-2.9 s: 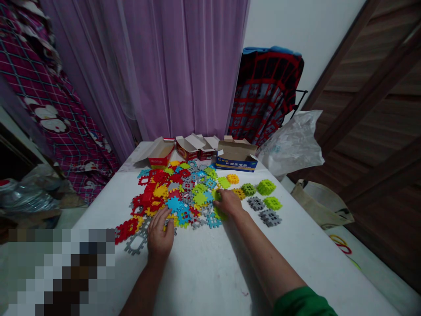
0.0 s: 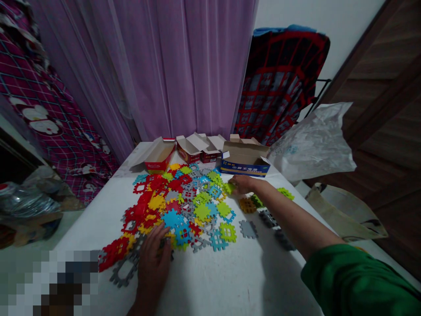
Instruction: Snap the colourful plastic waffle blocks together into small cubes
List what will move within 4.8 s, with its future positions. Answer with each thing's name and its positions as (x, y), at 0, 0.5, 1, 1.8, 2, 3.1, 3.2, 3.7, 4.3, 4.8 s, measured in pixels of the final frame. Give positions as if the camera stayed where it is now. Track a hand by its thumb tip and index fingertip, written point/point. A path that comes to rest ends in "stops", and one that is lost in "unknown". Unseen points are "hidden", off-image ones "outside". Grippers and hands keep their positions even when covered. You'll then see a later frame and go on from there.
solid lime green waffle block: (224, 209) (224, 209) (224, 209) (224, 209) (224, 208) (232, 185) stops
right hand: (235, 192)/(228, 185) (231, 191)/(229, 185) (230, 194)/(225, 183) (233, 193)/(228, 181) (229, 201)/(222, 195) (234, 191)/(233, 182) (234, 192)/(233, 182) (234, 193)/(232, 182) (216, 205)/(212, 197) (206, 225)/(198, 209)

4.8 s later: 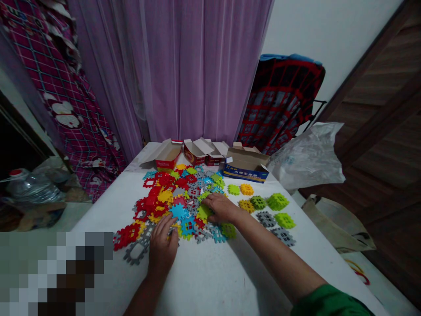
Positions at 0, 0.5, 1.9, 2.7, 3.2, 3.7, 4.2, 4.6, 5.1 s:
solid lime green waffle block: (205, 211) (236, 185) hidden (235, 188) stops
lime green open-frame waffle block: (206, 198) (206, 198) (206, 198) (209, 203) (217, 237) (214, 242) (221, 247) (249, 243) (249, 247)
left hand: (173, 228)/(176, 219) (174, 228)/(176, 219) (173, 228)/(176, 219) (176, 229)/(180, 218) (210, 232)/(210, 226) (210, 241)/(205, 243) (212, 246)/(207, 250) (209, 242)/(206, 244) (209, 242)/(207, 244)
right hand: (209, 220)/(202, 205) (237, 192)/(235, 182) (226, 193)/(221, 193) (210, 211)/(210, 204) (224, 234)/(216, 237) (216, 256)/(217, 232) (223, 254)/(223, 234) (251, 251)/(250, 233) (255, 241)/(254, 233)

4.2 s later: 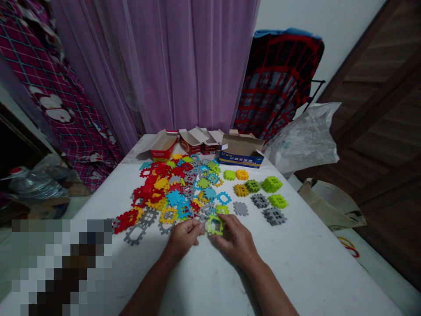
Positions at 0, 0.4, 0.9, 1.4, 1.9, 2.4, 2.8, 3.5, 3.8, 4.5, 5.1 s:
lime green open-frame waffle block: (214, 226) (242, 222) stops
solid grey waffle block: (241, 208) (241, 208) (241, 208) (239, 208) (239, 206) (226, 187) (221, 190) (224, 187) stops
left hand: (206, 225)/(202, 230) (203, 222)/(201, 226) stops
right hand: (218, 233)/(217, 215) (245, 229)/(243, 214) (248, 221)/(247, 214) (238, 211)/(245, 206) (241, 211)/(245, 203) (225, 189)/(231, 183) (221, 191)/(226, 187) (224, 187)/(227, 187) (240, 191)/(237, 191) (221, 203)/(225, 199) (237, 199)/(234, 196)

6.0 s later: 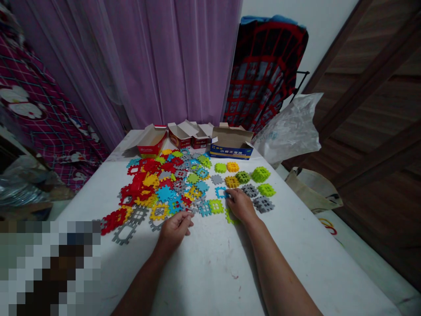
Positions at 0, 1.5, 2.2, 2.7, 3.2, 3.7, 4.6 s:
lime green window-pattern waffle block: (216, 206) (216, 206) (216, 206) (216, 206) (233, 202) (228, 210) (234, 215)
right hand: (230, 199)/(225, 192) (234, 225)/(235, 213) (230, 223)/(236, 213) (232, 224)/(239, 222) (231, 205)/(236, 198) (239, 216)/(226, 199) (237, 223)/(232, 204)

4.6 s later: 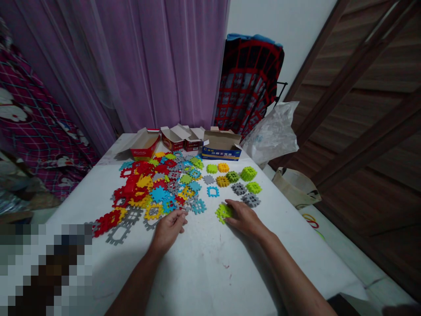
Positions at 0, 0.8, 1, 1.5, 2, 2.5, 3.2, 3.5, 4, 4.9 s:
lime green open-frame waffle block: (224, 215) (224, 215) (224, 215) (224, 215) (224, 215) (223, 215) (224, 216) (224, 210) (227, 200) (227, 200)
lime green window-pattern waffle block: (224, 211) (229, 213) (229, 212) (238, 208) (224, 213) (223, 212) (224, 213) (224, 207) (227, 197) (227, 199)
left hand: (187, 214)/(187, 216) (187, 214)/(187, 216) (187, 214)/(187, 216) (187, 214)/(187, 215) (187, 214)/(187, 216) (187, 215)/(187, 216) (187, 214)/(187, 216) (188, 214)/(188, 216) (188, 214)/(188, 217) (174, 205)/(175, 207)
right hand: (228, 219)/(223, 202) (225, 215)/(233, 204) (225, 217)/(231, 202) (240, 212)/(241, 196) (230, 222)/(224, 202) (224, 219)/(226, 201) (223, 222)/(229, 205) (224, 214)/(231, 199) (226, 203)/(233, 193) (207, 217)/(203, 217)

